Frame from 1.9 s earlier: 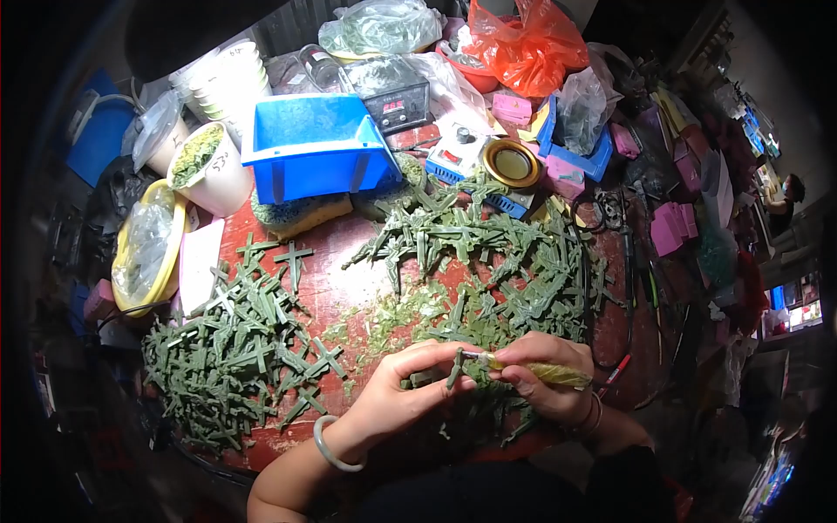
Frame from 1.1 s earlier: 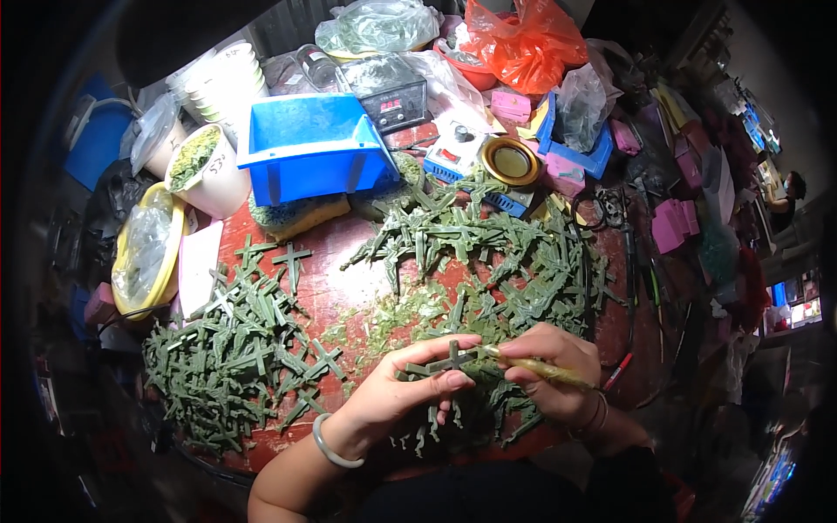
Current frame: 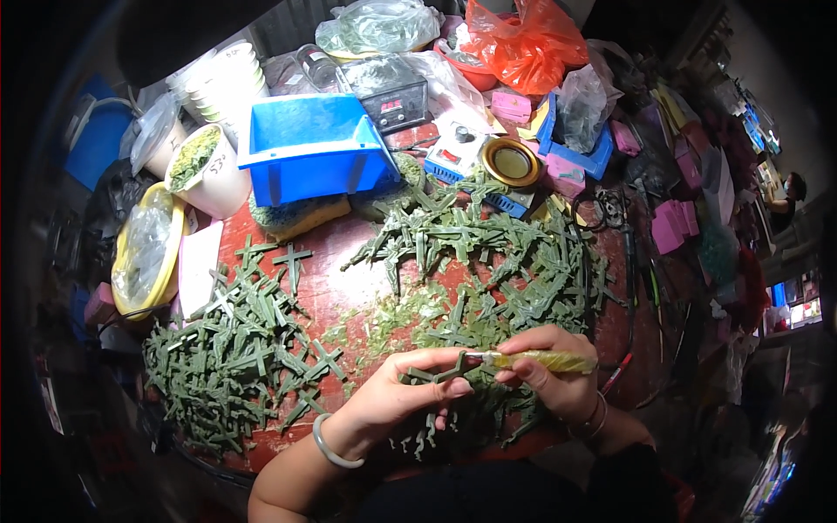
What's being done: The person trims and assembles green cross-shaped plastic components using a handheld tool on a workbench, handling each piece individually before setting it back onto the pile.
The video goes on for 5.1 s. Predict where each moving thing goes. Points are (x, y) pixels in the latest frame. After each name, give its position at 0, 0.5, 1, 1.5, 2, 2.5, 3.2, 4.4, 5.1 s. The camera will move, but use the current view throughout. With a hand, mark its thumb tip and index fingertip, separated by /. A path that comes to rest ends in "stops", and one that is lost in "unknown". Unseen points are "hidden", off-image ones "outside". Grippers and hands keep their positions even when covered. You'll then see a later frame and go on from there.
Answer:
bunch of green plastic crosses: (443, 374) (443, 367) (443, 373) (445, 371) (439, 371) (440, 362) (430, 356) (430, 347) (437, 364)
yellow-handled trimming knife: (536, 361) (541, 364) (532, 374) (534, 378) (511, 412) (559, 353) outside hidden (518, 377)
left hand: (464, 386)/(476, 360) (456, 373)/(472, 345) (463, 380)/(479, 351) (464, 381)/(478, 356) (464, 377)/(473, 349) (454, 370)/(468, 340) (448, 362)/(458, 332) (440, 361)/(448, 318) (452, 382)/(466, 331)
right hand: (508, 374)/(504, 353) (509, 369)/(510, 345) (504, 384)/(498, 358) (495, 381)/(497, 355) (493, 401)/(479, 385) (526, 361)/(505, 349) outside outside (488, 375)/(484, 348)

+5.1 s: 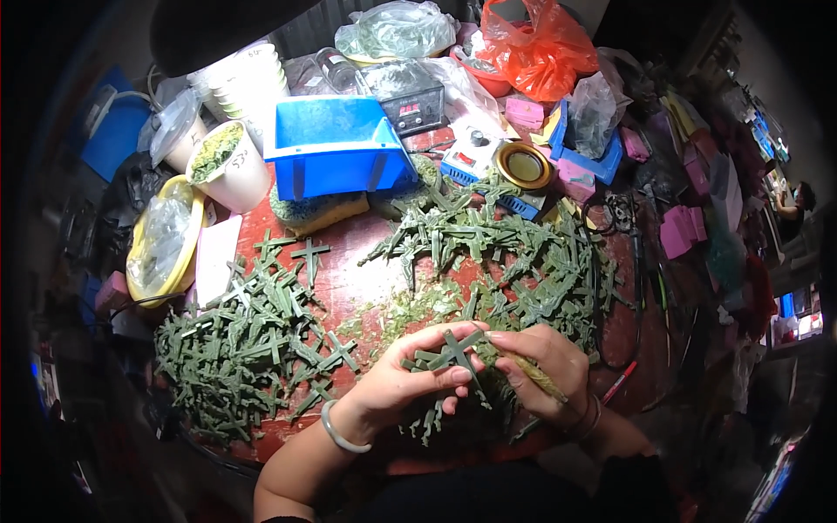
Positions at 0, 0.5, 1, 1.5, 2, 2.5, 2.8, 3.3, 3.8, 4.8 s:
bunch of green plastic crosses: (450, 357) (453, 359) (452, 357) (449, 361) (451, 361) (451, 360) (454, 362) (449, 357) (435, 373) (426, 374)
yellow-handled trimming knife: (528, 370) (532, 372) (530, 391) (524, 391) (532, 384) (531, 380) (529, 391) (560, 351) (530, 390) (529, 392)
left hand: (464, 374)/(478, 326) (463, 371)/(475, 326) (463, 370)/(475, 326) (472, 377)/(483, 326) (471, 374)/(483, 327) (473, 374)/(483, 329) (469, 370)/(482, 327) (466, 363)/(480, 324) (442, 342)/(464, 335) (437, 346)/(481, 340)
right hand: (498, 369)/(496, 341) (504, 364)/(504, 338) (498, 384)/(496, 368) (489, 393)/(486, 364) (499, 389)/(492, 358) (501, 386)/(493, 358) (495, 393)/(486, 367) (530, 348)/(527, 330) (496, 380)/(495, 354) (494, 390)/(488, 371)

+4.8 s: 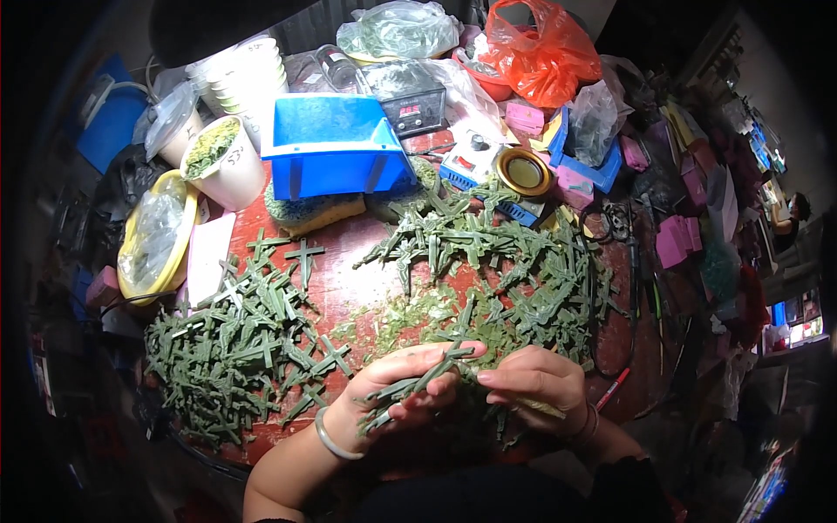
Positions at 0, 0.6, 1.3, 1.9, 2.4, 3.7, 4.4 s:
bunch of green plastic crosses: (421, 380) (425, 382) (424, 381) (452, 386) (450, 385) (431, 376) (431, 380)
yellow-handled trimming knife: (526, 400) (528, 404) (546, 396) (530, 380) (534, 388) (529, 394) (542, 410)
left hand: (434, 353)/(478, 347) (435, 351)/(471, 344) (438, 350)/(458, 360) (462, 372)/(477, 353) (461, 374)/(479, 342) (433, 358)/(462, 333) (434, 363)/(469, 338)
right hand: (490, 397)/(485, 379) (492, 396)/(490, 379) (511, 371)/(506, 355) (495, 376)/(492, 356) (496, 374)/(497, 353) (498, 388)/(498, 363) (502, 397)/(504, 374)

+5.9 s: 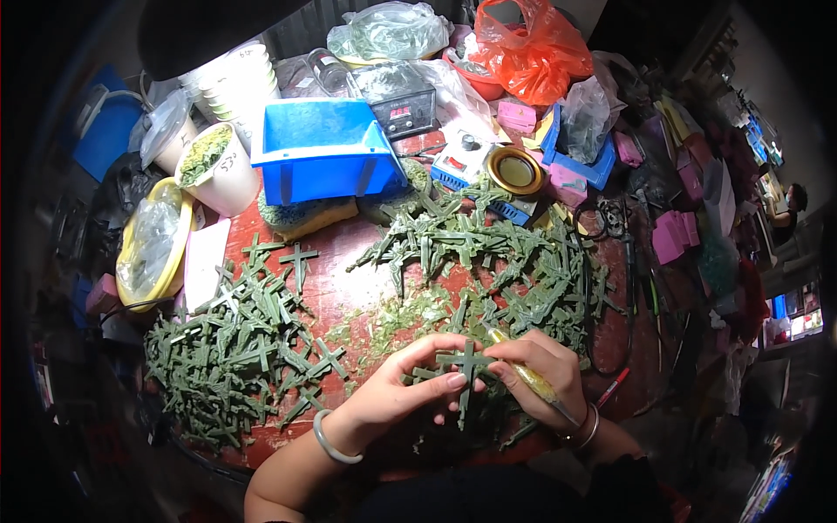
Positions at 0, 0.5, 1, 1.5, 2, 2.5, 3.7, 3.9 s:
yellow-handled trimming knife: (530, 377) (541, 384) (541, 383) (540, 382) (545, 376) (537, 397) (544, 374) (536, 385)
left hand: (461, 380)/(473, 342) (461, 379)/(476, 355) (463, 386)/(472, 361) (461, 381)/(474, 344) (463, 385)/(478, 350) (464, 385)/(477, 352) (458, 378)/(473, 345) (457, 378)/(472, 346)
right hand: (495, 368)/(493, 353) (513, 389)/(510, 359) (504, 387)/(507, 367) (505, 389)/(500, 360) (511, 379)/(512, 350) (505, 389)/(505, 367) (513, 379)/(510, 355) (502, 385)/(501, 368)

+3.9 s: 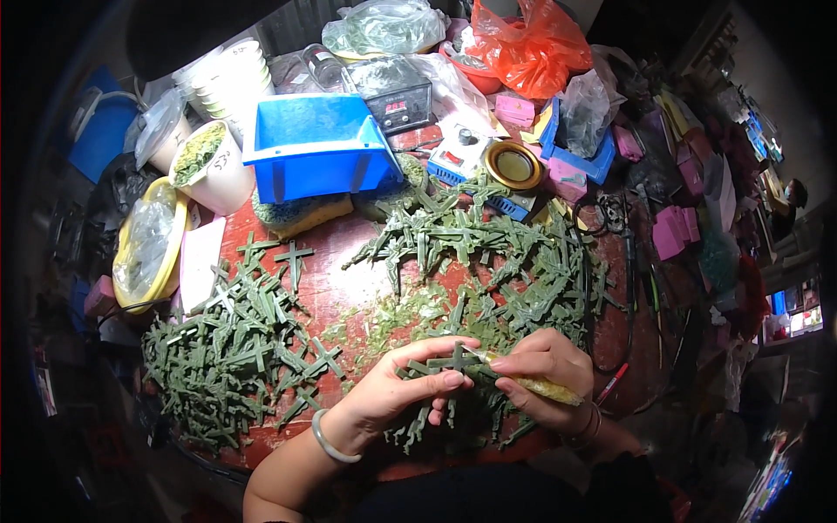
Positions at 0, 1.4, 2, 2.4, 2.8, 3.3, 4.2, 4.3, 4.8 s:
bunch of green plastic crosses: (446, 373) (448, 371) (450, 372) (447, 374) (444, 376) (445, 374) (441, 366) (441, 366) (433, 361)
yellow-handled trimming knife: (536, 384) (545, 375) (540, 381) (541, 375) (544, 366) (533, 384) (550, 364) (544, 369) (653, 310)
left hand: (456, 378)/(471, 344) (459, 383)/(474, 353) (459, 381)/(473, 352) (455, 374)/(471, 342) (453, 377)/(469, 336) (454, 377)/(468, 336) (452, 372)/(466, 329) (451, 371)/(466, 328) (438, 362)/(455, 328)
right hand: (501, 385)/(501, 367) (516, 380)/(510, 360) (516, 385)/(505, 359) (506, 372)/(502, 349) (505, 372)/(500, 350) (501, 383)/(494, 358) (511, 369)/(507, 345) (508, 373)/(502, 348) (636, 274)/(622, 260)

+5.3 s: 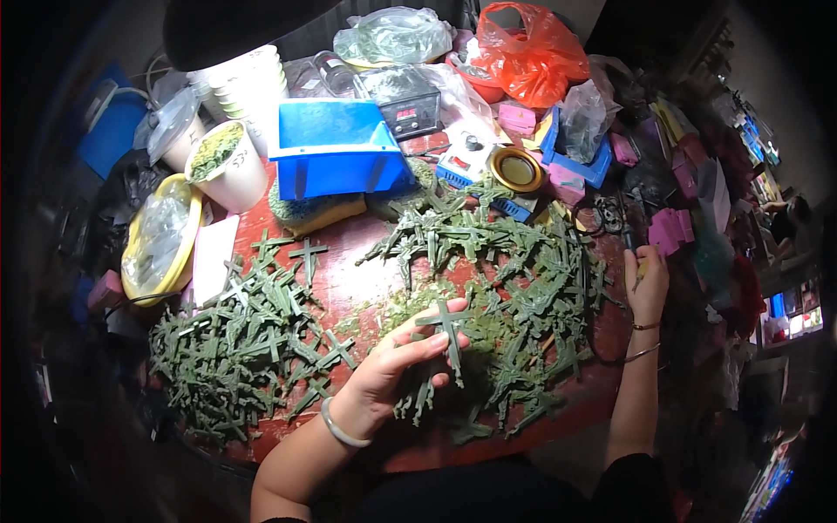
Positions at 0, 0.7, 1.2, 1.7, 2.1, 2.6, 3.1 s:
yellow-handled trimming knife: (642, 272) (583, 318) stops
black corded soldering iron: (629, 242) (522, 326) stops
right hand: (627, 254)/(637, 255) (541, 333)/(554, 307) (537, 340)/(545, 313) stops

